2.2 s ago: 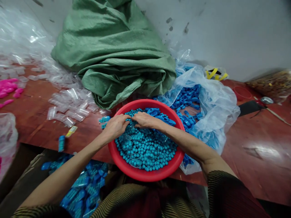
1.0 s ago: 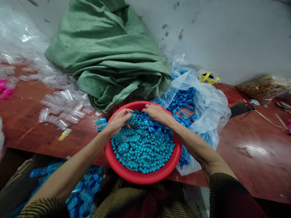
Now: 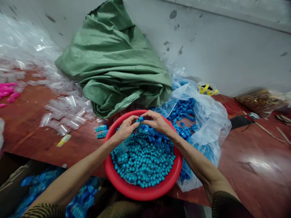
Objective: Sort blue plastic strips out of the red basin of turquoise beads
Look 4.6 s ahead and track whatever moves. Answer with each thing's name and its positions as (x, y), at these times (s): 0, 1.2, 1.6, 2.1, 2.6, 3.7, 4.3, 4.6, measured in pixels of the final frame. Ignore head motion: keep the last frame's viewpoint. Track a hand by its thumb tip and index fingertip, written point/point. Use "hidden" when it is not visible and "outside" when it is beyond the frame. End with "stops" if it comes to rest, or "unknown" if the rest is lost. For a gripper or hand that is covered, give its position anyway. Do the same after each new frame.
clear bead case with blue cap: (138, 124) (135, 124) (137, 121) (133, 127) (89, 139) (87, 137) stops
left hand: (141, 123)/(141, 120) (139, 121)/(138, 116) (141, 121)/(138, 113) (140, 119)/(138, 118) (88, 132)/(88, 124) (123, 140)/(125, 138) (123, 144)/(125, 146) (123, 140)/(128, 135)
right hand: (142, 122)/(141, 119) (141, 125)/(136, 120) (136, 122)/(134, 114) (127, 134)/(131, 115) (132, 141)/(130, 138) (134, 137)/(126, 131) (129, 135)/(128, 135) (130, 133)/(129, 134)

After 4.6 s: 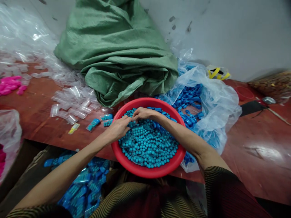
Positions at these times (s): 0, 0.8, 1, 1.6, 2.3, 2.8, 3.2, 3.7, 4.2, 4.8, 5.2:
clear bead case with blue cap: (132, 124) (132, 118) (128, 115) hidden hidden (134, 116) (136, 118) (137, 119) (144, 118) stops
left hand: (128, 127)/(133, 122) (130, 115)/(134, 115) (128, 110)/(132, 111) (132, 115)/(134, 113) (141, 114)/(141, 113) (139, 113)/(138, 111) (141, 114)/(140, 112) (143, 116)/(140, 115) (149, 117)/(147, 114) (148, 117)/(147, 108) (147, 115)/(146, 110)
right hand: (134, 120)/(134, 122) (136, 117)/(137, 120) (139, 131)/(140, 126) (141, 132)/(141, 135) (141, 131)/(141, 133) (139, 136)/(140, 138) (154, 110)/(153, 109) (159, 117)/(159, 118) (149, 117)/(144, 113) (149, 117)/(144, 117) (150, 117)/(144, 117)

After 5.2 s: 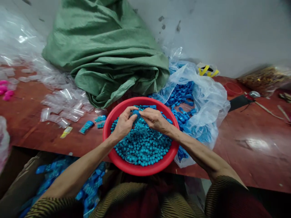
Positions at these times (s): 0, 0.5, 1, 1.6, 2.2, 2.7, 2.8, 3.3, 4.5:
clear bead case with blue cap: (135, 116) (132, 117) (132, 115) (125, 117) (115, 118) hidden hidden hidden hidden
left hand: (138, 114)/(138, 109) (136, 115)/(135, 109) (137, 111)/(137, 105) (127, 113)/(124, 108) (115, 114)/(114, 111) (70, 150)/(66, 144) (74, 143)/(73, 137) (107, 124)/(112, 120) (134, 111)/(132, 111)
right hand: (141, 116)/(136, 116) (140, 111)/(141, 105) (127, 125)/(125, 95) (124, 130)/(121, 104) (117, 131)/(114, 111) (125, 137)/(123, 132) (125, 135)/(121, 131) (124, 122)/(123, 125) (149, 114)/(145, 114)

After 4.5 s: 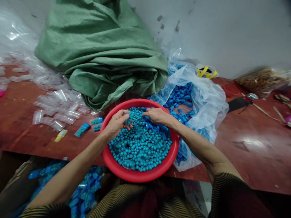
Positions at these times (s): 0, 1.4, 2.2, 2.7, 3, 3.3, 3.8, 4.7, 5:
clear bead case with blue cap: (128, 120) (139, 127) (138, 127) (135, 125) (135, 124) (134, 124) (133, 125) (125, 128) (130, 127)
left hand: (132, 115)/(130, 114) (145, 126)/(144, 121) (142, 128)/(142, 117) (139, 124)/(138, 118) (138, 125)/(137, 114) (138, 118)/(137, 110) (137, 120)/(135, 115) (125, 119)/(127, 117) (130, 118)/(130, 116)
right hand: (148, 117)/(144, 117) (145, 122)/(142, 121) (144, 124)/(142, 122) (143, 127)/(139, 122) (140, 119)/(139, 110) (128, 135)/(129, 110) (127, 134)/(128, 111) (124, 145)/(123, 113) (127, 136)/(124, 116)

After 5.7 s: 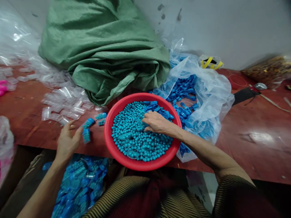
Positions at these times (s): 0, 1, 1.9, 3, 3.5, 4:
clear bead case with blue cap: (86, 135) (81, 131) stops
clear bead case with blue cap: hidden hidden hidden (132, 116) (137, 116) (140, 116)
left hand: (83, 126)/(78, 119) (136, 117)/(138, 115) (115, 110)/(118, 107) (137, 113)/(136, 110) (140, 112)/(140, 109) (143, 116)/(143, 109)
right hand: (145, 132)/(145, 124) (136, 117)/(134, 115) (127, 121)/(123, 120) unknown

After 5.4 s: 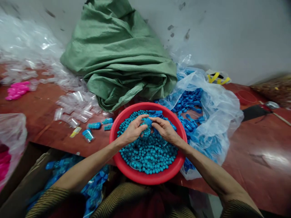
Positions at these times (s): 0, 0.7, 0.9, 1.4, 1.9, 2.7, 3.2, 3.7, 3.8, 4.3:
clear bead case with blue cap: (146, 126) (145, 126) (144, 127) (146, 126) (147, 116) (99, 129) (88, 133) stops
left hand: (149, 126)/(150, 117) (149, 128)/(149, 118) (148, 126)/(147, 120) (150, 128)/(150, 118) (153, 108)/(152, 106) (106, 122)/(106, 118) (144, 124)/(145, 122) (143, 121)/(142, 120) (143, 121)/(142, 120) (143, 114)/(140, 112)
right hand: (151, 124)/(145, 119) (150, 124)/(144, 122) (150, 128)/(144, 123) (149, 126)/(146, 120) (143, 124)/(145, 99) (155, 116)/(152, 108) (156, 120)/(151, 118) (156, 125)/(153, 124) (155, 124)/(153, 123) (152, 114)/(147, 113)

